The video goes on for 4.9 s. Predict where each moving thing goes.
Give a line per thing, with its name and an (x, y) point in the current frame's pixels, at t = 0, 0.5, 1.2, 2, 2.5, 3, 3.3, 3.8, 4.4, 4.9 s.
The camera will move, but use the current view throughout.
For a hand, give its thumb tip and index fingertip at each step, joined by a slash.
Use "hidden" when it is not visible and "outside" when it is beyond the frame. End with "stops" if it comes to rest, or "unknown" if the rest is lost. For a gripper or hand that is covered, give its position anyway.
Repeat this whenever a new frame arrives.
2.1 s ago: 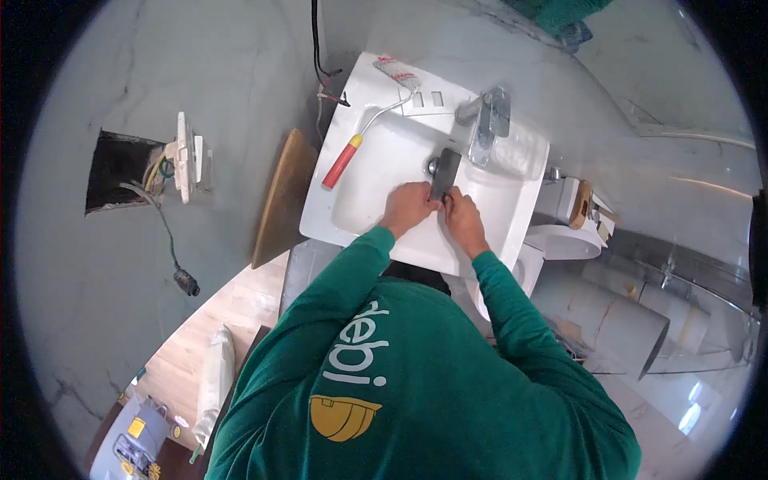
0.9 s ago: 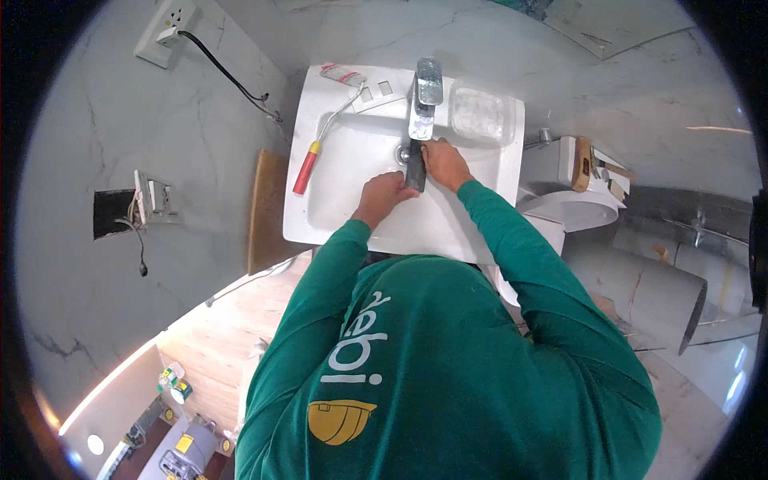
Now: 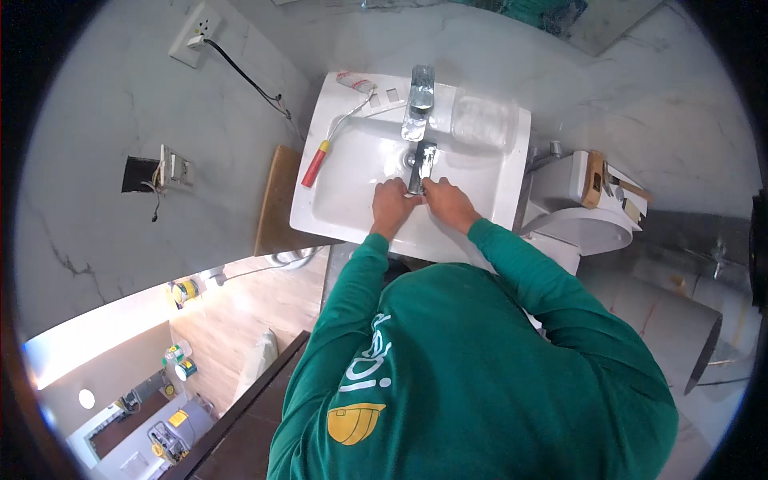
left hand: (425, 201)/(403, 194) (431, 199)/(411, 191) (432, 196)/(413, 187) (430, 198)/(411, 191) (433, 190)/(415, 184) stops
right hand: (429, 188)/(430, 180) (436, 162)/(436, 157) (431, 158)/(433, 152) (430, 171)/(432, 164) (434, 157)/(437, 151) (432, 173)/(435, 169) (432, 180)/(434, 174) (437, 152)/(440, 149) (437, 165)/(441, 162) (432, 163)/(437, 161)

